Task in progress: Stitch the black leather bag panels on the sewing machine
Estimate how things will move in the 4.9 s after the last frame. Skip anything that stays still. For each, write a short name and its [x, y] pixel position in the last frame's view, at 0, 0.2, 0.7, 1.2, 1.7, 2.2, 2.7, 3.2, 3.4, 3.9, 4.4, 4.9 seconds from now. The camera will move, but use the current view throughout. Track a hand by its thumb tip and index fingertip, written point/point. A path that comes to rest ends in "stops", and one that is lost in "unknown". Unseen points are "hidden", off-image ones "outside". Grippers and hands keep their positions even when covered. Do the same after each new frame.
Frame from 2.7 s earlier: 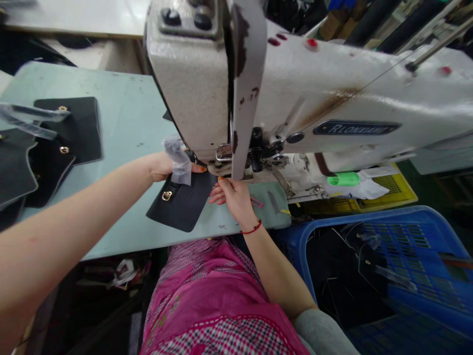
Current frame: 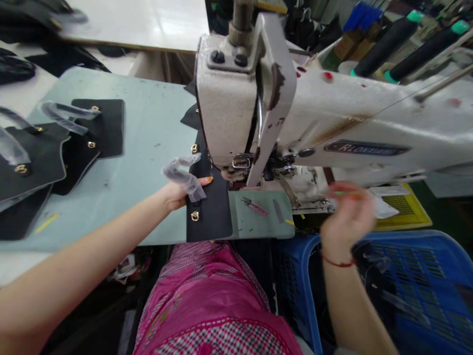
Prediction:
black leather bag panel with wrapped handle: [210, 187] [211, 187] [211, 188] [210, 186] [212, 184] [213, 188] [217, 194] [217, 194] [218, 194] [217, 194] [215, 184] [210, 176]
left hand: [213, 180]/[215, 174] [214, 183]/[217, 179] [212, 180]/[218, 177] [211, 175]/[218, 176] [210, 177]/[218, 174] [212, 183]/[217, 177] [217, 191]/[219, 182] [218, 192]/[219, 183] [220, 190]/[220, 184] [218, 190]/[220, 183] [214, 179]/[218, 174] [215, 163]/[217, 153]
right hand: [309, 195]/[296, 190] [235, 194]/[231, 204] [223, 193]/[225, 208] [223, 186]/[233, 202] [223, 186]/[229, 201] [229, 188]/[231, 199] [236, 181]/[241, 191] [236, 182]/[242, 194] [236, 182]/[241, 192] [237, 181]/[240, 189] [235, 186]/[233, 197] [229, 189]/[228, 201]

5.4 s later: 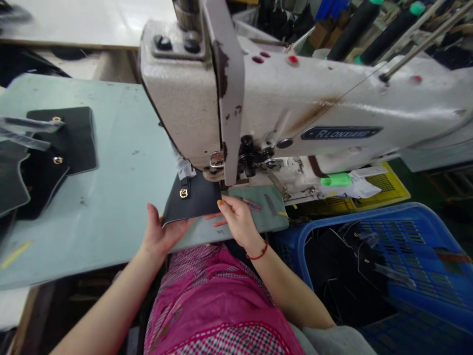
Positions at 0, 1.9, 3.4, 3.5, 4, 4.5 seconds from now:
black leather bag panel with wrapped handle: [194, 187] [185, 170] [172, 198] [171, 197] [173, 196] [168, 203]
right hand: [216, 200]/[207, 197] [215, 183]/[212, 197] [228, 193]/[223, 196] [221, 188]/[219, 201] [208, 189]/[216, 206] [213, 185]/[223, 200]

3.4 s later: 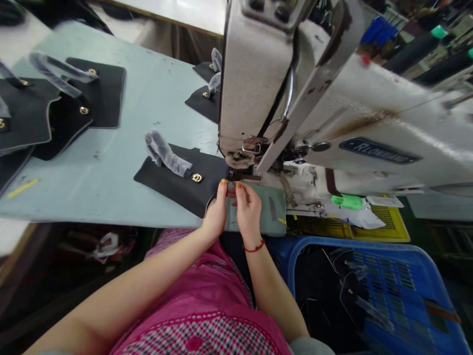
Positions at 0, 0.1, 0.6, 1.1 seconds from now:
left hand: [227, 186]/[231, 190] [216, 213]/[213, 205] [201, 190]/[211, 164] [211, 197]/[216, 166]
right hand: [238, 185]/[232, 188] [233, 179]/[227, 192] [220, 177]/[223, 196] [226, 174]/[231, 192]

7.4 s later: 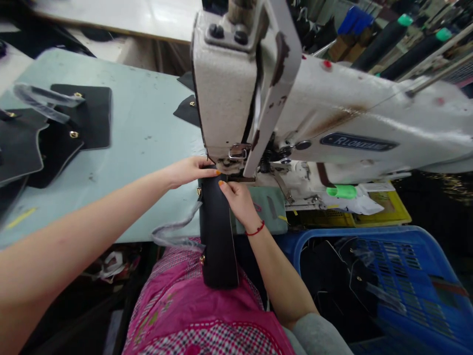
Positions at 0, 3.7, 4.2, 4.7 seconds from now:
black leather bag panel with wrapped handle: [218, 229] [206, 118] stops
black leather bag panel with wrapped handle: [15, 143] [15, 143] [136, 197] [172, 213]

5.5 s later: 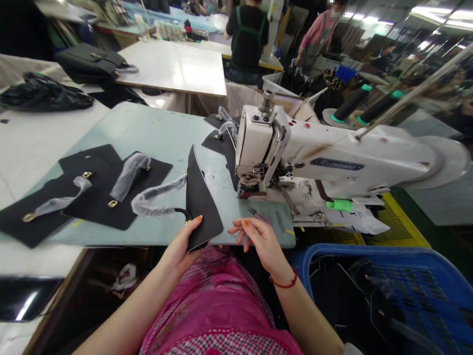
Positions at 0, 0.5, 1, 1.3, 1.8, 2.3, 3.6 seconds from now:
black leather bag panel with wrapped handle: [201, 202] [205, 225] [203, 226] [180, 246] [187, 293] [180, 269] [199, 239]
left hand: [203, 221]/[201, 219] [201, 239]/[211, 248] [175, 245]/[180, 237] [169, 250]/[175, 257] [174, 256]/[170, 271] [165, 234]/[170, 243] [182, 239]/[181, 242]
right hand: [242, 223]/[232, 223] [184, 261]/[188, 242] [185, 238]/[184, 241] [176, 244]/[175, 251] [227, 240]/[219, 247] [211, 230]/[205, 217] [214, 235]/[205, 225]

